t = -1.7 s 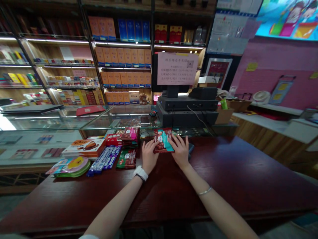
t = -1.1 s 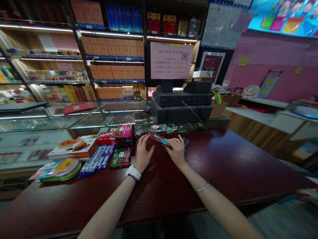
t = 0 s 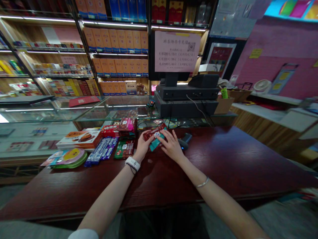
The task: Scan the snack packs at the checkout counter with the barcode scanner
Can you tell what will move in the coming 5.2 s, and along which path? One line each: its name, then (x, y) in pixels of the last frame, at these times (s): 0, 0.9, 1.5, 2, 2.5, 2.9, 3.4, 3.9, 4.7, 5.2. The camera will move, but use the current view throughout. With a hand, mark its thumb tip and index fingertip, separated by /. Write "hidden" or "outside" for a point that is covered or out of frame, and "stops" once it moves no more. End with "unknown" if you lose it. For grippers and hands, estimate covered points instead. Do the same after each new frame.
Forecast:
teal and brown snack pack: (156, 135) (159, 140) (157, 142) (157, 137) (158, 140) (158, 139) (156, 145) (160, 142) (159, 142) (156, 139)
left hand: (154, 137)/(150, 131) (157, 148)/(157, 131) (156, 147)/(157, 132) (158, 146)/(154, 133) (159, 144)/(160, 139) (156, 139)/(155, 137) (153, 137)/(152, 138) (162, 154)/(159, 132) (159, 149)/(157, 134) (156, 148)/(154, 135)
right hand: (163, 144)/(156, 136) (162, 144)/(162, 131) (162, 147)/(157, 134) (162, 144)/(156, 139) (164, 141)/(159, 137) (162, 141)/(161, 133) (159, 150)/(157, 137) (162, 147)/(161, 136) (161, 148)/(159, 136) (189, 137)/(181, 131)

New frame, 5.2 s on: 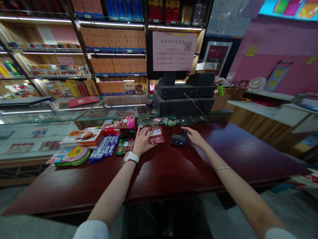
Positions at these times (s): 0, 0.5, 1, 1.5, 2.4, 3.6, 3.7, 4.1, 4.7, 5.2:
dark gray handheld barcode scanner: (180, 139) (180, 140) (177, 136) (183, 128) (180, 132) (178, 137) (178, 138) (173, 141) (175, 140) (181, 138)
right hand: (187, 133)/(180, 128) (186, 140)/(179, 134) (183, 140)/(178, 133) (182, 136)/(181, 130) (182, 140)/(180, 138) (185, 139)/(178, 133) (184, 139)/(177, 134) (181, 141)/(172, 135) (185, 140)/(174, 133) (159, 138)/(165, 118)

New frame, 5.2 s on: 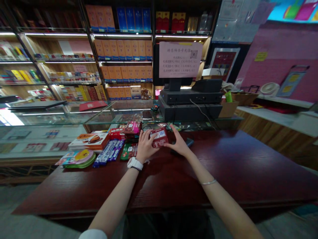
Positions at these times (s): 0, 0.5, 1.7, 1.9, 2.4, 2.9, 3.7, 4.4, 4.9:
teal and brown snack pack: (159, 137) (165, 140) (156, 142) (156, 143) (157, 141) (182, 141) (220, 150) (223, 151) (222, 146)
left hand: (159, 145)/(157, 134) (165, 151)/(161, 135) (152, 144)/(155, 133) (155, 151)/(156, 134) (154, 149)/(154, 133) (177, 149)/(176, 131) (219, 159)/(215, 141) (219, 164)/(214, 149) (218, 158)/(214, 148)
right hand: (163, 144)/(170, 124) (167, 154)/(169, 129) (158, 151)/(151, 141) (159, 151)/(154, 140) (161, 148)/(157, 136) (184, 148)/(182, 132) (224, 161)/(218, 145) (226, 158)/(222, 151) (219, 154)/(217, 147)

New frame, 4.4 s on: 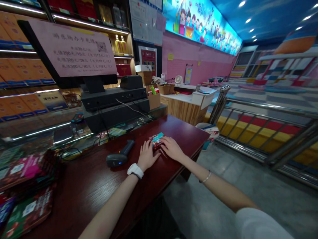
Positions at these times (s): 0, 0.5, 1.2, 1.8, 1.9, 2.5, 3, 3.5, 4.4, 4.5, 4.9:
teal and brown snack pack: (158, 140) (157, 135) (151, 126) stops
green and brown snack pack: (29, 212) (29, 212) (29, 212) (29, 212) (29, 212) (29, 212) (29, 212) (29, 212) (29, 212) (34, 214) (55, 205)
left hand: (159, 153)/(153, 141) (157, 148)/(153, 139) (150, 136)/(148, 130) (150, 136)/(147, 130) (150, 136)/(147, 129) (144, 139)/(141, 131) (102, 166)/(100, 155) (45, 220)/(42, 206) (25, 238)/(21, 227) outside/(27, 228) (48, 231)/(55, 215)
right hand: (161, 145)/(158, 140) (157, 144)/(155, 138) (152, 133)/(150, 128) (152, 133)/(150, 128) (152, 133)/(150, 128) (147, 136)/(144, 127) (113, 156)/(108, 144) (68, 203)/(57, 188) (41, 230)/(41, 212) (44, 228)/(45, 212) (60, 215)/(64, 193)

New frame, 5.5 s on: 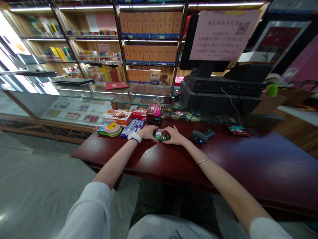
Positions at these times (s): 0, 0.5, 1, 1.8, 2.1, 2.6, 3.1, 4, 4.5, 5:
green and brown snack pack: (161, 135) (165, 125) (179, 118) (182, 120) (181, 121) (180, 120) (183, 122) (179, 128) (182, 125) (183, 126)
left hand: (157, 142)/(159, 129) (164, 133)/(165, 117) (181, 126)/(180, 112) (181, 128)/(182, 115) (181, 129)/(182, 115) (181, 128)/(179, 115) (183, 127)/(184, 121) (176, 119)/(176, 120) (182, 132)/(181, 115) (178, 131)/(183, 117)
right hand: (164, 143)/(162, 133) (170, 133)/(168, 124) (186, 126)/(181, 118) (185, 129)/(186, 118) (185, 129)/(185, 119) (186, 128)/(182, 123) (191, 125)/(187, 121) (181, 134)/(182, 119) (183, 131)/(185, 118) (184, 131)/(184, 119)

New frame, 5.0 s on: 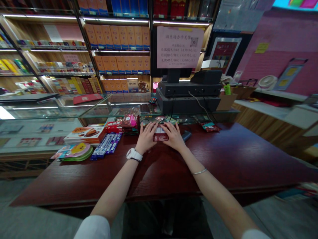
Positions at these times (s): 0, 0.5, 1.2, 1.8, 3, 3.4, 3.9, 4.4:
green and brown snack pack: (160, 133) (160, 133) (158, 131) (157, 132) (154, 131) stops
dark gray handheld barcode scanner: (186, 135) (186, 135) (186, 135) (182, 140) (183, 128) (182, 130) (182, 130) (182, 134)
left hand: (157, 139)/(159, 124) (157, 139)/(158, 124) (155, 137)/(155, 124) (154, 138)/(154, 125) stops
right hand: (162, 138)/(160, 126) (162, 138)/(161, 126) (186, 133)/(181, 127) (182, 142)/(176, 136) (179, 137)/(179, 135) (178, 138)/(178, 135) (178, 139)/(178, 135) (183, 138)/(177, 132)

